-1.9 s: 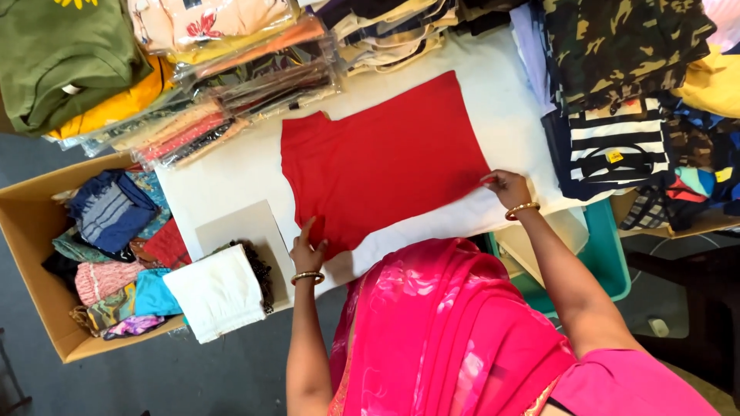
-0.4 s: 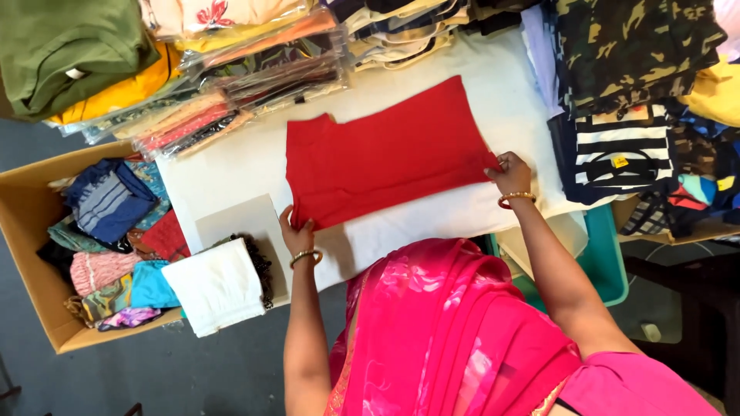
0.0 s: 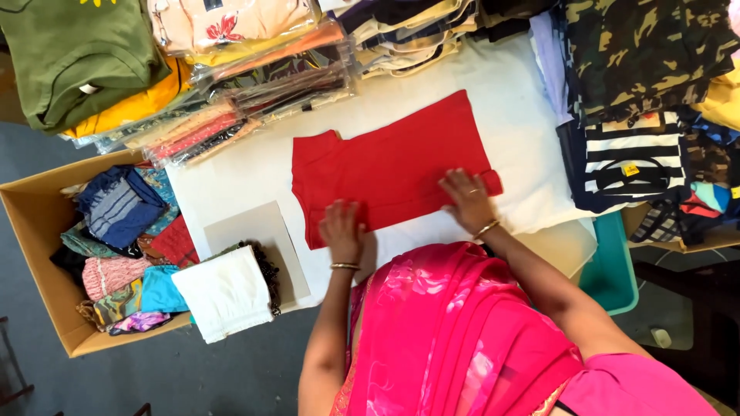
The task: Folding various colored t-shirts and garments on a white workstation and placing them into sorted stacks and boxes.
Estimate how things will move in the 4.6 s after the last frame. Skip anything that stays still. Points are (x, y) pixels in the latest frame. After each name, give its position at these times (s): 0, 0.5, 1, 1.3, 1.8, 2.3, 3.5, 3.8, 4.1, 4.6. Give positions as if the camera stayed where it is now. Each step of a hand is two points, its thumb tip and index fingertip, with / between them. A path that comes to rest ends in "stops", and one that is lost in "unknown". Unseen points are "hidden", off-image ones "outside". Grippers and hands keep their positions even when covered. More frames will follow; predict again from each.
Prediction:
red printed t-shirt: (391, 171) (397, 179) (408, 185) (408, 191) (401, 190) (403, 187) (381, 191) (363, 201) (356, 203) (350, 208)
left hand: (360, 224)/(349, 203) (318, 213)/(301, 199) (322, 161)/(317, 150) (307, 180)/(311, 177) (319, 200)/(325, 190) (362, 212)/(346, 186) (384, 206)/(381, 194) (337, 205)/(351, 188) (363, 217)/(351, 207) (371, 230)/(352, 215)
right hand: (443, 206)/(444, 178) (480, 156)/(486, 136) (472, 121)/(468, 109) (490, 133)/(482, 129) (476, 150)/(467, 137) (477, 150)/(486, 124) (443, 155)/(454, 147) (366, 218)/(364, 199) (373, 183)/(366, 171) (351, 182)/(349, 181)

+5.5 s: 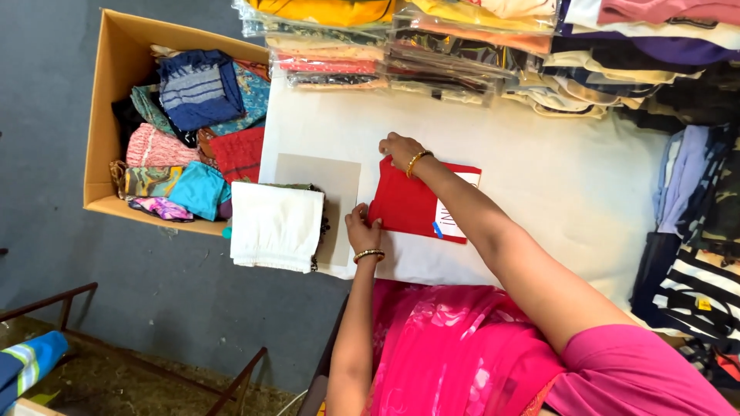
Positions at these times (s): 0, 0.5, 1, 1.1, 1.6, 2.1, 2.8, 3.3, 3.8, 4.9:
red printed t-shirt: (422, 202) (434, 202) (541, 202) (558, 197) (518, 202) (507, 206) (520, 201) (532, 192) (532, 192) (516, 194)
left hand: (378, 220)/(365, 206) (394, 210)/(394, 201) (473, 164)/(499, 145) (481, 169)/(512, 149) (446, 243)/(472, 224) (465, 161)/(471, 151) (469, 159)/(475, 140) (499, 191)/(505, 164) (457, 248)/(467, 224) (461, 205)/(455, 196)
right hand: (395, 160)/(385, 152) (475, 184)/(473, 174) (567, 188)/(574, 175) (577, 194)/(584, 181) (532, 258)/(524, 253) (538, 176)/(542, 169) (541, 174)/(552, 162) (507, 191)/(524, 162) (517, 258)/(527, 234) (514, 218)/(516, 204)

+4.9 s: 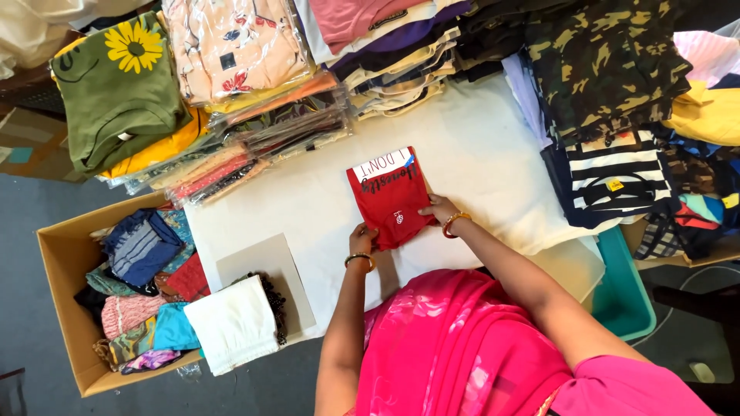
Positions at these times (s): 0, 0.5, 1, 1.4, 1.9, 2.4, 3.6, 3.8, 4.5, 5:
red printed t-shirt: (392, 198) (384, 165) (394, 205) (449, 234) (672, 234) (655, 202) (608, 206) (616, 204) (609, 224) (601, 233)
left hand: (376, 227)/(369, 222) (354, 197)/(350, 185) (371, 227)/(362, 218) (413, 244)/(417, 223) (584, 212)/(610, 192) (574, 206)/(603, 195) (540, 193)/(512, 179) (546, 192)/(513, 174) (536, 209)/(524, 202) (545, 219)/(546, 199)
right hand: (419, 211)/(417, 198) (418, 168)/(413, 153) (419, 209)/(421, 198) (456, 244)/(449, 226) (630, 271)/(648, 257) (580, 245)/(600, 243) (617, 234)/(630, 245) (600, 229)/(600, 237) (574, 244)/(588, 250) (600, 233)/(619, 233)

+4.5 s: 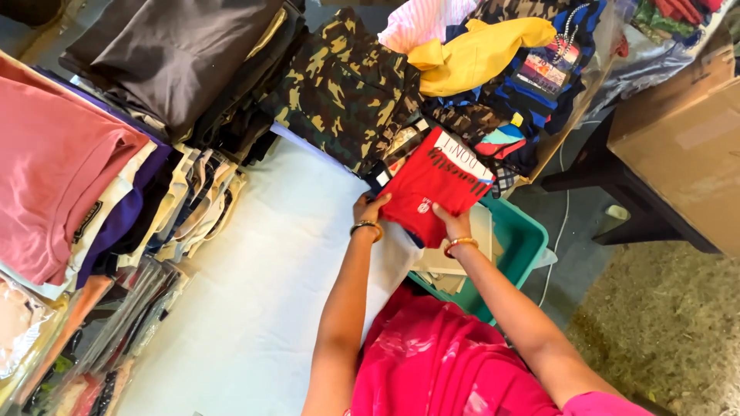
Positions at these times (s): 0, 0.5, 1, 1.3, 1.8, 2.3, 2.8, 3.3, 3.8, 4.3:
red printed t-shirt: (436, 186) (433, 201) (425, 198) (419, 196) (431, 186) (427, 188) (440, 187) (438, 199) (417, 201) (419, 201)
left hand: (391, 195)/(382, 190) (401, 201)/(389, 184) (386, 200)/(375, 190) (378, 205)/(346, 201) (396, 205)/(375, 198) (390, 203)/(372, 197) (399, 196)/(392, 189) (414, 163)/(417, 144) (370, 200)/(357, 200) (365, 203)/(349, 204)
right hand: (439, 202)/(457, 189) (453, 172)/(468, 157) (450, 170)/(461, 159) (444, 187)/(452, 174) (449, 168)/(460, 155) (461, 162)/(470, 153) (480, 180)/(494, 165) (452, 233)/(460, 223) (427, 164)/(431, 151) (409, 153)/(412, 140)

